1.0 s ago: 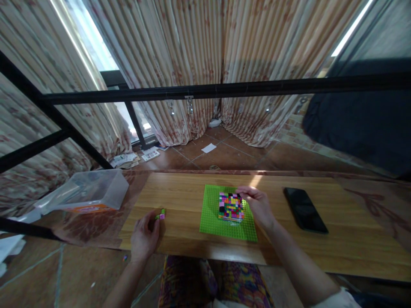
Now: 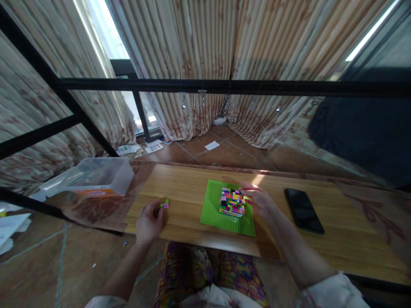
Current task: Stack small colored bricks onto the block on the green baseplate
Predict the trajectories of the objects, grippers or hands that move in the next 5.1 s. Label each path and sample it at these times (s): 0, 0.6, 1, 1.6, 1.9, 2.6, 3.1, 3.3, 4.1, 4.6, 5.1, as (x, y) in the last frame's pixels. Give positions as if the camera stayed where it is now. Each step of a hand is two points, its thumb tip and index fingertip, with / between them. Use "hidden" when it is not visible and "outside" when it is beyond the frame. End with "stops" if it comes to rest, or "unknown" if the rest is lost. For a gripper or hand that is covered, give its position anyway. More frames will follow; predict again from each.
small pink brick: (166, 206) (166, 206) (171, 208) (177, 212) (186, 218) (248, 200) (245, 201) (242, 201) (228, 205) stops
right hand: (241, 191)/(239, 185) (198, 209)/(195, 207) (168, 207)/(163, 201) (176, 210)/(172, 211) (185, 220)/(179, 217) (248, 202)/(246, 201) (246, 203)/(243, 203) (243, 205)/(239, 202) (225, 208)/(227, 202) (228, 207)/(226, 206) (227, 206)/(227, 212)

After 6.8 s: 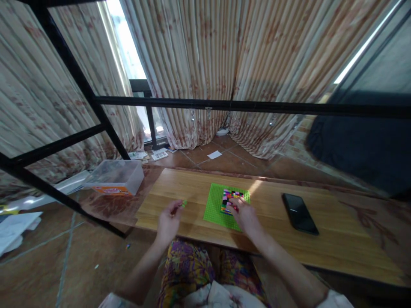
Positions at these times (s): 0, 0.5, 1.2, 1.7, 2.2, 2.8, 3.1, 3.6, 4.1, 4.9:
small lime green brick: (179, 207) (231, 226) (234, 220) (233, 199) hidden hidden hidden hidden hidden hidden
small lime green brick: (184, 203) (184, 203) (184, 203) (184, 203) (184, 203) (184, 203) (184, 203) (184, 203) (198, 207) (212, 212)
left hand: (182, 208)/(183, 204) (233, 224)/(230, 223) (236, 214)/(237, 220) (221, 210)/(221, 206) (222, 210)/(226, 201) (223, 211)/(228, 200) (223, 210)/(228, 201) (181, 206)/(185, 199) (197, 210)/(199, 208) (214, 216)/(215, 212)
right hand: (229, 205)/(227, 204) (232, 233)/(229, 225) (237, 225)/(233, 219) (233, 198)/(231, 199) (230, 197)/(229, 203) (230, 198)/(231, 199) (227, 198)/(232, 202) (248, 197)/(249, 205) (235, 205)/(232, 203) (233, 205)/(228, 199)

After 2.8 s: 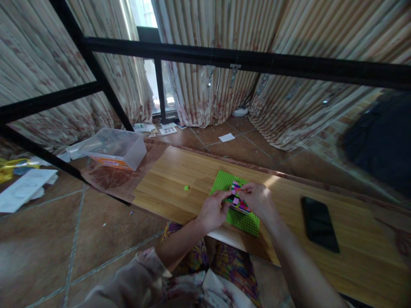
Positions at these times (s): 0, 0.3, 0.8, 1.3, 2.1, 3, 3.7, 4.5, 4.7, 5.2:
small lime green brick: (186, 187) (186, 187) (186, 187) (201, 194) (215, 203) (234, 232) (250, 223) (248, 218) (247, 217) (246, 203)
left hand: (229, 205)/(236, 195) (228, 204)/(237, 195) (182, 189)/(187, 183) (199, 198)/(201, 196) (216, 208)/(219, 204) (236, 236)/(238, 233) (253, 221)/(248, 231) (255, 223)/(251, 223) (252, 220)/(249, 222) (232, 209)/(235, 205)
right hand: (238, 191)/(240, 193) (236, 191)/(240, 195) (264, 197)/(262, 206) (244, 201)/(240, 198) (242, 200)/(237, 193) (236, 238)/(229, 225) (251, 228)/(248, 222) (252, 222)/(249, 217) (252, 222)/(246, 215) (250, 203)/(245, 204)

